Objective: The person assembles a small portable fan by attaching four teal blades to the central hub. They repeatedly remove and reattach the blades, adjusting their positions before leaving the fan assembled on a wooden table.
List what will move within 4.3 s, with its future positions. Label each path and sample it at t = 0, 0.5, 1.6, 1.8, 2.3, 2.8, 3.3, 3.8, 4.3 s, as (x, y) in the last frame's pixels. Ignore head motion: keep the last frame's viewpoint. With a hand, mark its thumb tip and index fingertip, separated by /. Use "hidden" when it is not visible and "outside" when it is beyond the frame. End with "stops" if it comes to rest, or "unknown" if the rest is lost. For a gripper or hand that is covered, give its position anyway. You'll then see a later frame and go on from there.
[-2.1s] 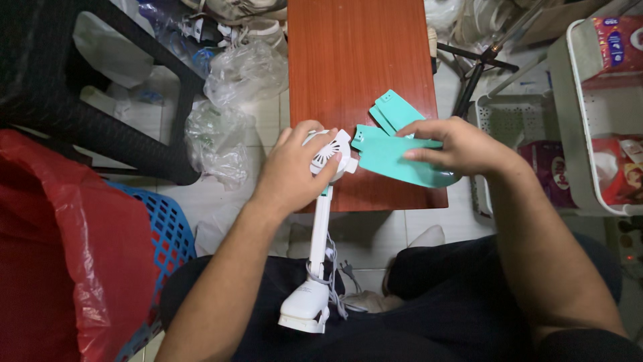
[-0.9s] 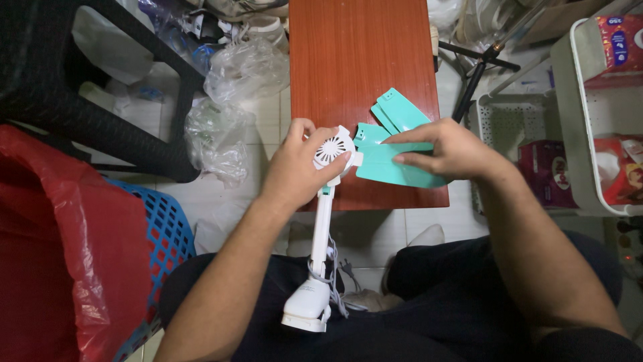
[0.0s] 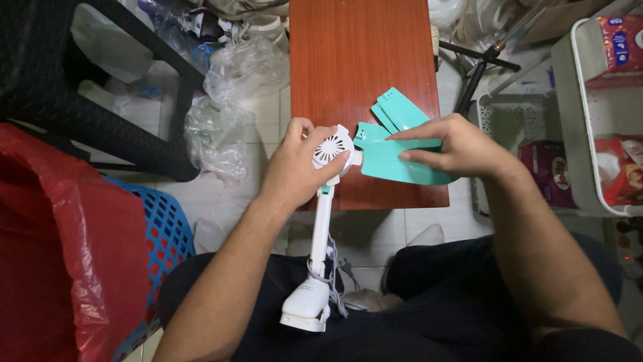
white clip-on fan body: (323, 219) (323, 219) (322, 219) (320, 218) (322, 213) (331, 153) (323, 214) stops
plain teal fan blade: (404, 162) (404, 162) (396, 167) (394, 170) (366, 214) (319, 228) (286, 230) (278, 230) (237, 180)
teal fan blade with round red sticker: (403, 109) (403, 109) (403, 109) (403, 109) (403, 109) (400, 115) (412, 101) (421, 100) (411, 127)
left hand: (347, 160)/(333, 131) (347, 160)/(335, 131) (347, 159)/(335, 131) (341, 159)/(331, 131) (324, 153)/(338, 137) (339, 171)/(337, 145) (331, 175)/(341, 147) (331, 175)/(343, 153) (307, 173)/(339, 156)
right hand: (404, 160)/(391, 141) (401, 160)/(389, 141) (385, 163)/(378, 143) (381, 167)/(375, 145) (407, 131)/(416, 109) (404, 138)/(412, 117) (427, 110)/(425, 99) (423, 107)/(432, 95) (410, 124)/(412, 116)

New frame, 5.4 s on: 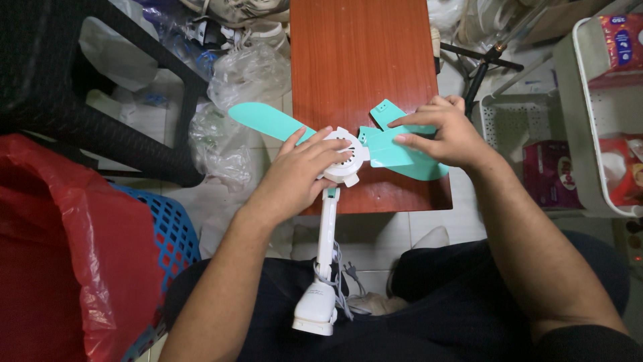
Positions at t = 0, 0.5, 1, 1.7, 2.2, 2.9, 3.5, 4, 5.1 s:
white clip-on fan body: (328, 223) (327, 224) (326, 225) (324, 224) (325, 224) (345, 229) (352, 226) (348, 228) (333, 228)
plain teal fan blade: (269, 122) (269, 121) (267, 122) (242, 186) (235, 210) (276, 217) (306, 221) (318, 237) (389, 223)
teal fan blade with round red sticker: (404, 150) (398, 153) (397, 155) (368, 107) (351, 100) (365, 114) (366, 104) (340, 109) (256, 147)
plain teal fan blade: (390, 116) (390, 116) (390, 116) (390, 116) (402, 134) (399, 119) (392, 130) (399, 128) (422, 127)
left hand: (332, 185)/(348, 159) (333, 186)/(352, 162) (336, 190)/(351, 167) (346, 180)/(352, 155) (331, 172)/(353, 152) (345, 176)/(339, 149) (347, 183)/(361, 143) (357, 184)/(355, 144) (350, 170)/(332, 136)
right hand: (398, 146)/(395, 131) (392, 148)/(393, 140) (387, 148)/(388, 141) (411, 142)/(422, 120) (407, 163)/(417, 126) (409, 132)/(408, 118) (399, 141)/(395, 127) (403, 132)/(392, 119) (426, 146)/(420, 133)

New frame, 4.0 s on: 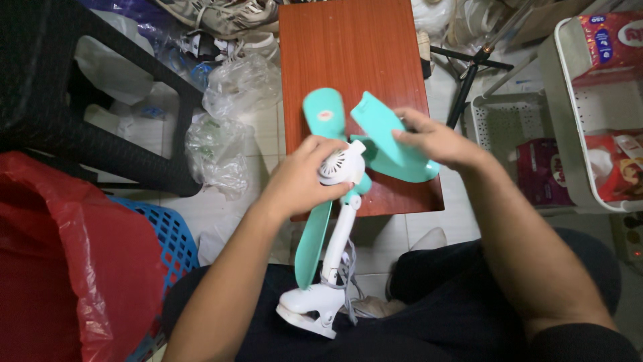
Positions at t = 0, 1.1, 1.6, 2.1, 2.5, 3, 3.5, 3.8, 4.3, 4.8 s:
white clip-on fan body: (342, 231) (326, 232) (326, 229) (325, 226) (325, 227) (327, 228) (327, 230) (327, 229) (324, 224) (329, 162)
plain teal fan blade: (312, 241) (381, 225) (381, 166) (385, 130) (381, 126) (382, 125) (382, 126) (384, 126) (390, 136) (397, 174)
teal fan blade with round red sticker: (325, 115) (247, 154) (235, 222) (286, 236) (293, 238) (296, 239) (297, 241) (296, 240) (277, 246) (231, 191)
plain teal fan blade: (388, 131) (410, 129) (429, 143) (384, 212) (391, 203) (391, 206) (387, 211) (386, 212) (369, 224) (334, 234)
left hand: (349, 188)/(345, 148) (341, 174)/(322, 141) (340, 165)/(314, 150) (325, 165)/(310, 153) (328, 164)/(305, 156) (330, 166)/(305, 159) (334, 168)/(307, 160) (334, 168)/(307, 160) (337, 194)/(313, 133) (323, 184)/(343, 154)
right hand: (393, 134)/(382, 122) (417, 147)/(410, 134) (434, 160)/(430, 140) (370, 208)/(366, 182) (376, 198)/(387, 186) (373, 199)/(382, 187) (365, 198)/(370, 187) (361, 199)/(367, 189) (347, 207)/(368, 193) (433, 116)/(437, 108)

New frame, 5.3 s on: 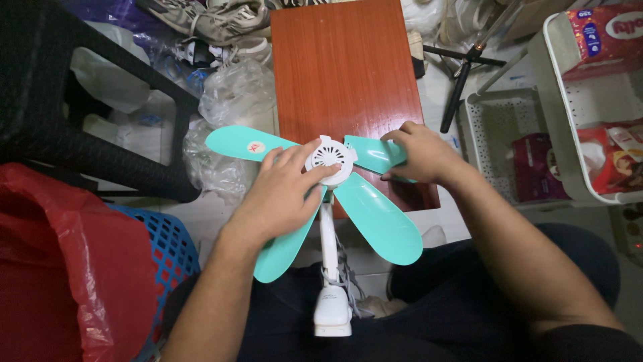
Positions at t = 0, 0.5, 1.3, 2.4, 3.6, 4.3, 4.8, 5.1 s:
white clip-on fan body: (328, 229) (324, 231) (321, 171) (319, 173) (320, 174) (323, 169) (317, 237) (317, 235)
plain teal fan blade: (380, 219) (367, 227) (332, 243) (316, 248) (308, 249) (342, 239) (348, 239) (351, 236)
teal fan blade with round red sticker: (249, 144) (247, 140) (262, 123) (274, 119) (280, 118) (262, 125) (257, 129) (252, 134)
plain teal fan blade: (284, 245) (264, 253) (222, 214) (226, 198) (229, 192) (232, 215) (232, 222) (234, 227)
teal fan blade with broken tip: (379, 153) (376, 142) (374, 139) (338, 136) (333, 143) (317, 116) (314, 117) (311, 113)
plain teal fan blade: (397, 174) (397, 174) (397, 174) (397, 174) (397, 174) (397, 174) (375, 155) (395, 125)
left hand: (320, 192)/(337, 167) (316, 203)/(328, 171) (303, 188)/(321, 151) (307, 182)/(325, 157) (312, 185)/(327, 159) (310, 185)/(325, 148) (331, 193)/(321, 151) (329, 188)/(320, 150)
right hand: (387, 180)/(385, 142) (391, 153)/(397, 132) (386, 146)/(373, 118) (341, 128)/(344, 126) (332, 137)/(334, 134) (392, 164)/(391, 130) (398, 161)/(405, 134) (409, 134)/(396, 116)

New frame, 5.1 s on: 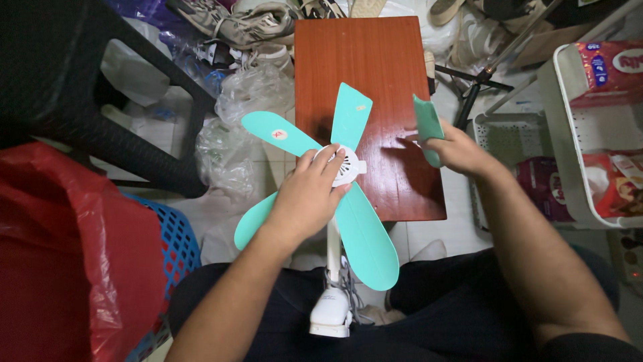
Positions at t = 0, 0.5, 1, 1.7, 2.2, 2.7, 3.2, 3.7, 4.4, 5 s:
white clip-on fan body: (334, 234) (334, 234) (334, 234) (335, 233) (335, 233) (336, 234) (336, 234) (336, 233) (337, 236) (346, 240)
plain teal fan blade: (367, 237) (365, 238) (366, 238) (366, 236) (366, 236) (376, 232) (378, 230) (381, 228) (389, 223) (411, 206)
teal fan blade with round red sticker: (278, 134) (281, 132) (281, 132) (280, 131) (279, 132) (273, 145) (263, 143) (263, 140) (255, 154) (256, 167)
plain teal fan blade: (255, 221) (257, 219) (257, 219) (256, 219) (258, 219) (274, 253) (285, 232) (288, 228) (293, 233) (322, 234)
teal fan blade with broken tip: (351, 116) (354, 116) (354, 115) (352, 115) (353, 114) (342, 117) (338, 117) (341, 115) (331, 120) (325, 121)
plain teal fan blade: (429, 131) (412, 151) (400, 158) (399, 159) (395, 164) (406, 156) (406, 153) (404, 151) (402, 169) (389, 181)
left hand: (348, 190)/(341, 153) (349, 189)/(344, 153) (349, 192)/(345, 154) (349, 191)/(344, 153) (350, 192)/(349, 154) (326, 198)/(341, 170) (326, 192)/(326, 154) (327, 189)/(329, 154) (329, 190)/(325, 153) (346, 189)/(334, 153)
right hand: (424, 145)/(412, 127) (403, 148)/(406, 138) (389, 158)/(391, 146) (389, 159)/(390, 147) (383, 163)/(384, 151) (402, 150)/(409, 139) (411, 136)/(410, 137) (408, 140)/(410, 137) (486, 166)/(498, 151) (334, 272)/(329, 262)

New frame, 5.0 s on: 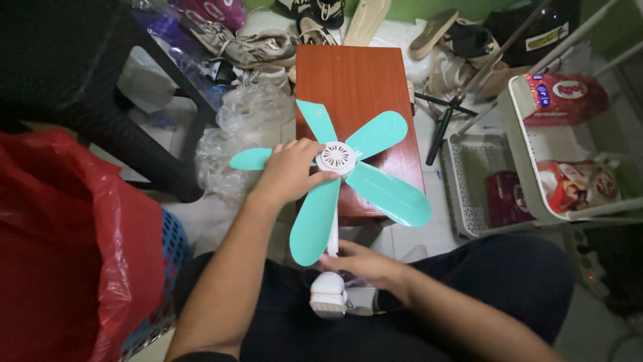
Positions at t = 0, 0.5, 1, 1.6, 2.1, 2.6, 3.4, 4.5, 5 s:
white clip-on fan body: (335, 226) (343, 207) (369, 136) (356, 147) (354, 141) (345, 156) (347, 153) (338, 145) (342, 159)
plain teal fan blade: (391, 195) (402, 178) (440, 112) (402, 131) (403, 131) (398, 139) (393, 142) (338, 161) (328, 156)
teal fan blade with round red sticker: (255, 159) (250, 127) (316, 26) (313, 71) (324, 49) (285, 58) (289, 75) (278, 113) (281, 108)
plain teal fan blade: (313, 221) (316, 201) (345, 113) (324, 123) (333, 109) (303, 139) (306, 145) (287, 162) (285, 158)
teal fan blade with broken tip: (318, 121) (327, 89) (391, 2) (366, 56) (376, 48) (352, 31) (346, 48) (311, 71) (309, 65)
plain teal fan blade: (378, 135) (395, 109) (459, 34) (416, 84) (415, 90) (413, 63) (397, 74) (360, 79) (350, 71)
left hand: (336, 178)/(326, 148) (321, 150)/(315, 127) (339, 179)/(341, 163) (363, 218)/(352, 171) (358, 210)/(353, 174) (351, 242)/(353, 209) (346, 234)/(363, 208) (351, 240)/(366, 215) (347, 234)/(363, 209)
right hand: (323, 257)/(318, 252) (331, 250)/(326, 239) (352, 173)/(350, 168) (349, 173)/(342, 174) (348, 171)/(343, 162) (473, 120)/(467, 111) (391, 71)/(392, 63) (409, 88)/(393, 94) (375, 188)/(368, 172)

